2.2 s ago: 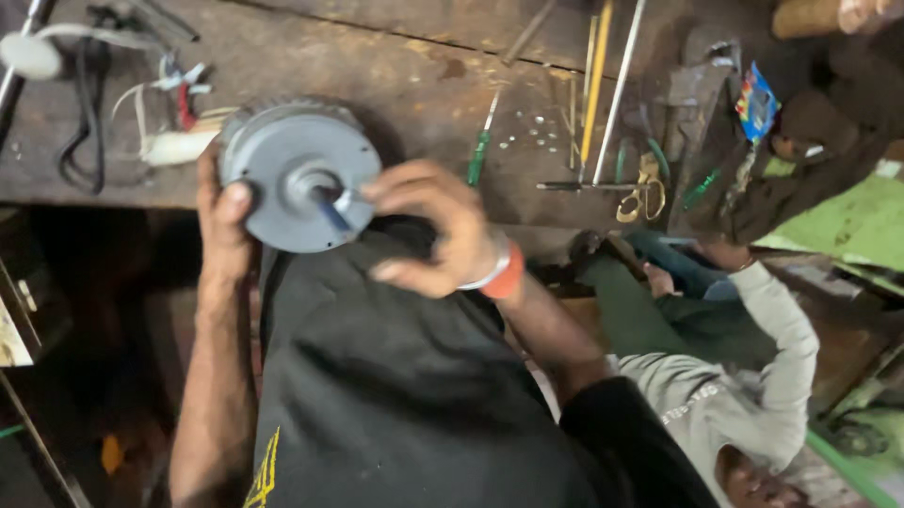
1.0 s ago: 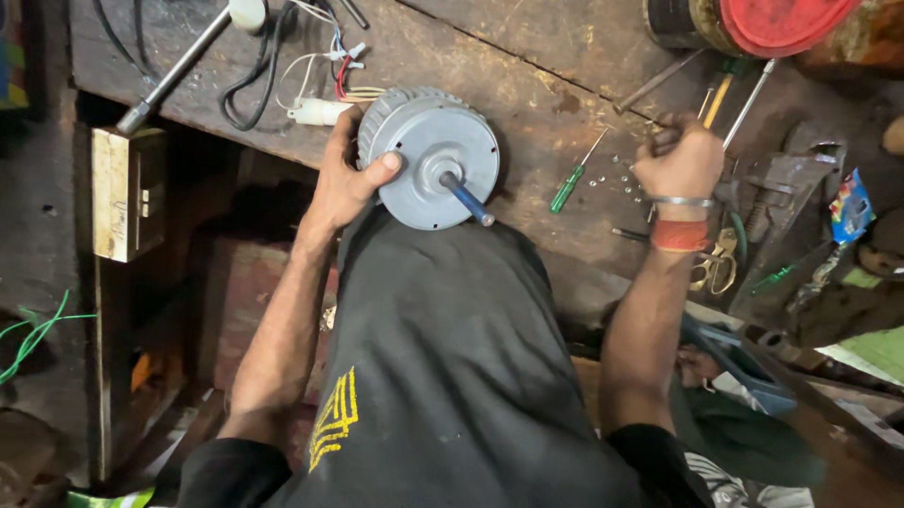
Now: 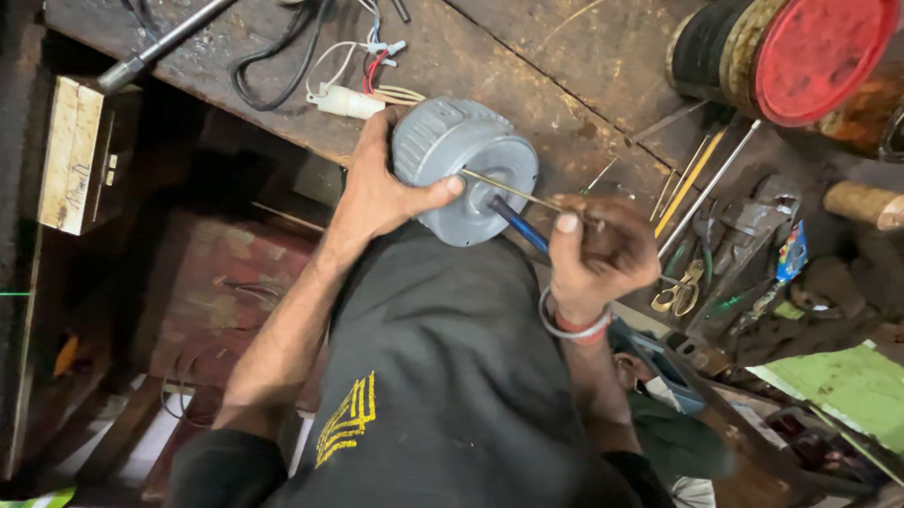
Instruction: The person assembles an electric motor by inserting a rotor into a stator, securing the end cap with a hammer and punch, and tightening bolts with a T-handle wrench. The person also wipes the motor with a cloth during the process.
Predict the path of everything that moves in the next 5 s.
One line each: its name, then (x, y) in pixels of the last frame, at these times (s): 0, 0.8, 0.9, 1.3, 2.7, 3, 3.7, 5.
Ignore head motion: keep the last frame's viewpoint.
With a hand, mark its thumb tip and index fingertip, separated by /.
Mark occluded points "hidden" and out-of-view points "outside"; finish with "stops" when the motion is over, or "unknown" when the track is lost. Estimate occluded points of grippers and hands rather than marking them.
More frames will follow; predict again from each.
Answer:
grey electric motor: (463, 169) (438, 129) (436, 128) (443, 134) (463, 139) (462, 146) (485, 161) (472, 149)
long brass bolt: (525, 196) (516, 189) (525, 196) (494, 180) hidden hidden hidden hidden
long brass bolt: (661, 195) (661, 195) (661, 195) (661, 195) (661, 195) (661, 195) hidden (535, 212)
left hand: (458, 186)/(412, 111) (470, 191)/(393, 85) (470, 195)/(389, 84) (473, 204)/(397, 90) (478, 212)/(407, 87) (471, 199)/(406, 94) (468, 146)/(423, 117) (445, 130)/(409, 111)
right hand: (572, 216)/(602, 207) (551, 218)/(569, 215) (561, 219)/(576, 220) (524, 206)/(526, 188) (487, 178)/(496, 170) (481, 177)/(493, 168) (678, 192)/(689, 187) (586, 228)/(594, 221)

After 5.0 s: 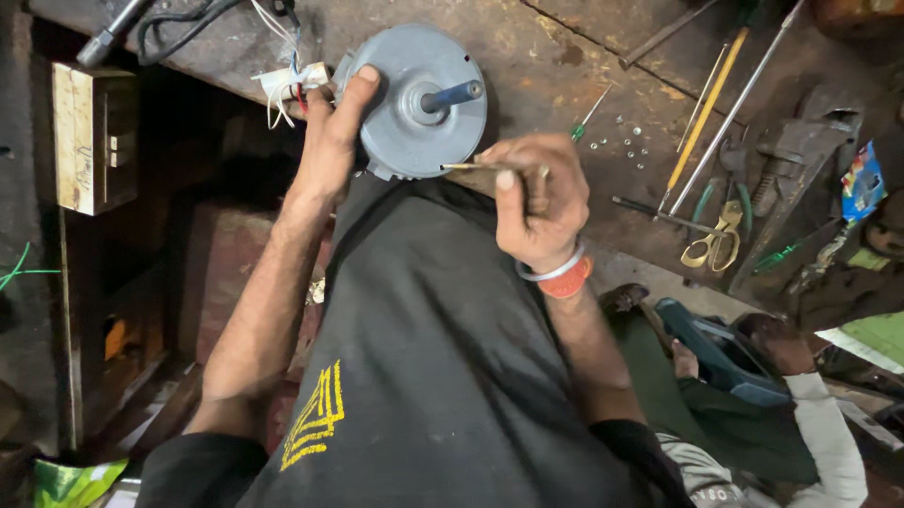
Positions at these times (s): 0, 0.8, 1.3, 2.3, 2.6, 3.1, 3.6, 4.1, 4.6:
grey electric motor: (415, 103) (413, 103) (416, 103) (408, 118) (384, 142) (357, 159) (371, 154) (363, 141) (377, 149)
long brass bolt: (492, 167) (481, 163) (480, 163) (451, 180) hidden hidden hidden (407, 188) (421, 188)
left hand: (363, 77)/(352, 73) (374, 79)/(352, 84) (375, 77)/(348, 83) (377, 117)/(338, 101) (341, 163)/(338, 143) (335, 203)/(345, 156) (337, 191)/(336, 149) (343, 183)/(361, 142) (362, 181)/(362, 138)
right hand: (511, 164)/(515, 153) (465, 166)/(480, 155) (472, 171)/(461, 157) (449, 185)/(451, 168) (428, 195)/(450, 171) (406, 199)/(423, 175) (404, 209)/(422, 199) (464, 190)/(477, 176) (751, 139)/(763, 139)

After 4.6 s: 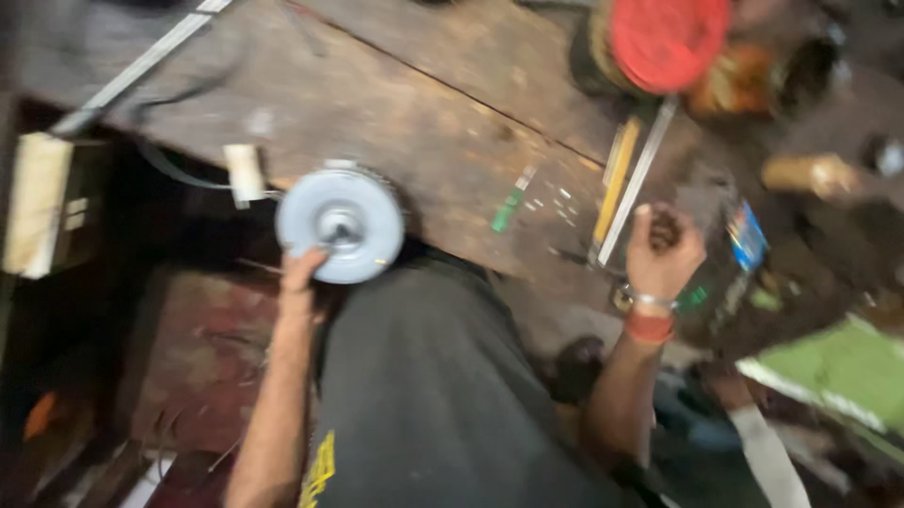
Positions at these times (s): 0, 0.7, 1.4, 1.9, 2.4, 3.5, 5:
long brass bolt: (290, 241) (309, 239) hidden hidden (310, 232) stops
steel hammer: hidden hidden hidden (192, 209) (336, 231) (370, 224) (350, 228)
left hand: (326, 250)/(325, 213) (327, 245)/(305, 207) (319, 239)/(302, 207) (308, 223)/(291, 183) (322, 236)/(302, 207) stops

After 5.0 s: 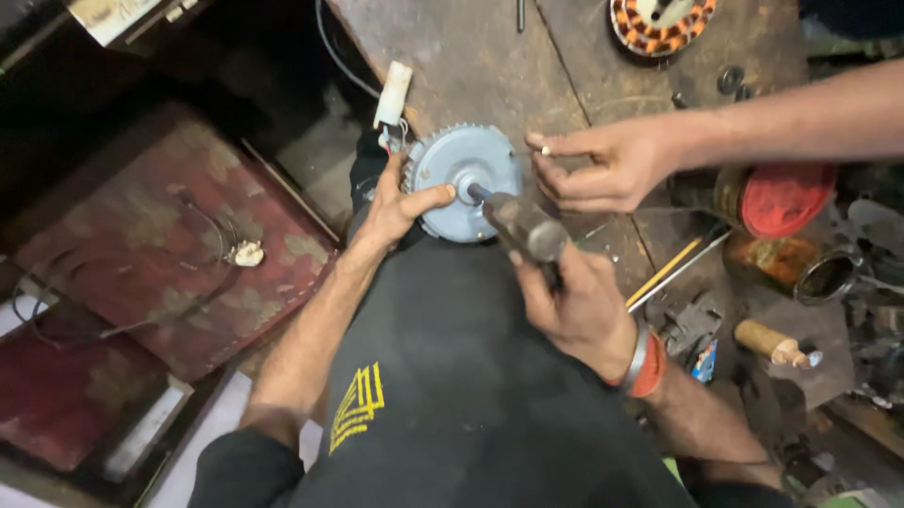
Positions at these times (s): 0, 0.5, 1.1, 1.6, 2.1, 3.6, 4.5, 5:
steel hammer: (530, 233) (571, 253) (546, 203) (553, 169) (553, 169) (603, 236) (555, 232) (529, 225)
right hand: (522, 261)/(524, 238) (557, 276)/(558, 259) (536, 214)/(557, 204) (486, 197)/(494, 161) (472, 186)/(488, 164) (557, 238)/(549, 211) (531, 246)/(530, 234) (524, 250)/(524, 237)

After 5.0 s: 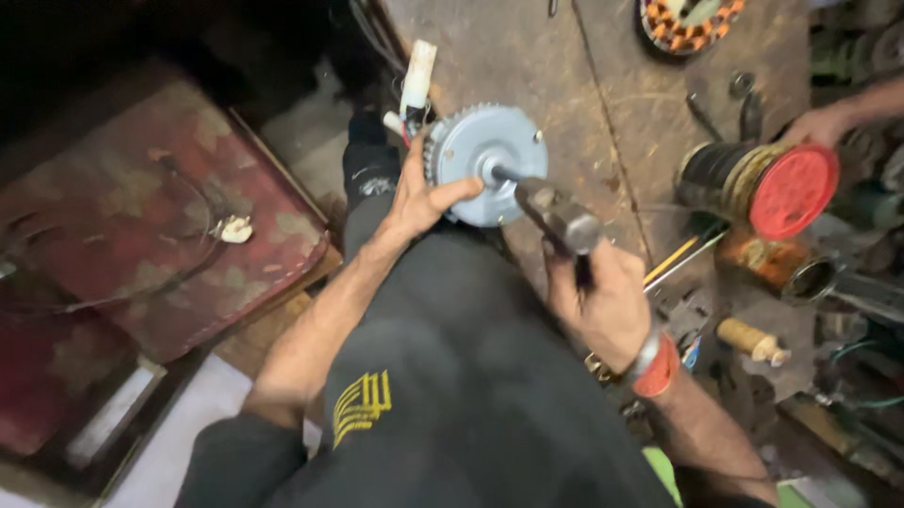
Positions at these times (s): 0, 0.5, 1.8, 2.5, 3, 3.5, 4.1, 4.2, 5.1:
grey electric motor: (486, 164) (457, 168) (487, 222) (509, 194) (512, 135) (578, 145) (565, 123) (564, 124) (586, 143)
steel hammer: (562, 223) (583, 152) (639, 210) stops
small metal nut: hidden hidden hidden hidden hidden hidden (594, 275) (600, 278) (539, 192)
left hand: (473, 187)/(442, 125) (428, 185)/(434, 136) (469, 197)/(502, 236) (491, 172)/(496, 174) (491, 74)/(479, 171) (533, 207)/(587, 80) (520, 171)/(588, 62) (521, 173)/(588, 60) (538, 197)/(607, 72)
right hand: (563, 252)/(562, 237) (571, 165)/(598, 149) (588, 158)/(551, 156) (595, 157)/(554, 139) (585, 80)/(543, 86) (637, 183)/(637, 173) (594, 281)/(598, 285) (600, 284)/(600, 285) (537, 199)/(550, 193)

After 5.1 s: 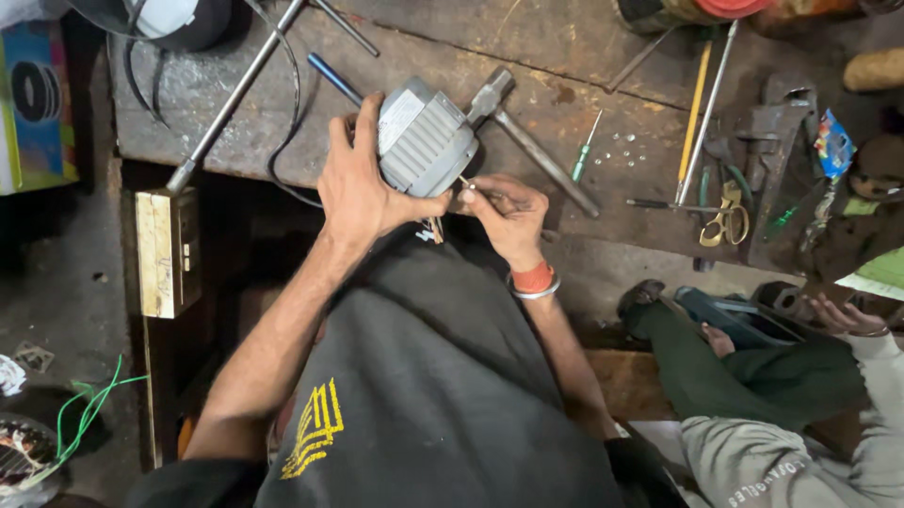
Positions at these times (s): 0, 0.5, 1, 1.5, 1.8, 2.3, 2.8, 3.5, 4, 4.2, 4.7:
grey electric motor: (424, 138) (418, 136) (421, 138) (422, 133) (419, 126) (421, 127) (413, 124) (412, 110) (411, 117) (407, 124) (421, 120)
small metal nut: (468, 186) (455, 178) (462, 177) (460, 173) (454, 163) (450, 164) hidden hidden hidden hidden hidden
left hand: (442, 201)/(374, 92) (433, 199)/(368, 88) (435, 196)/(369, 83) (436, 199)/(369, 82) (437, 194)/(366, 77) (437, 190)/(367, 75) (433, 187)/(365, 71) (431, 180)/(356, 61) (433, 177)/(352, 57) (427, 185)/(349, 50) (429, 196)/(359, 56)
right hand: (469, 193)/(474, 179) (460, 187)/(467, 175) (470, 165)/(476, 146) (447, 181)/(489, 125) (444, 177)/(491, 112) (443, 166)/(480, 101) (438, 161)/(469, 98) (446, 151)/(460, 131) (447, 147)/(446, 148) (446, 142)/(444, 145) (467, 145)/(452, 164)

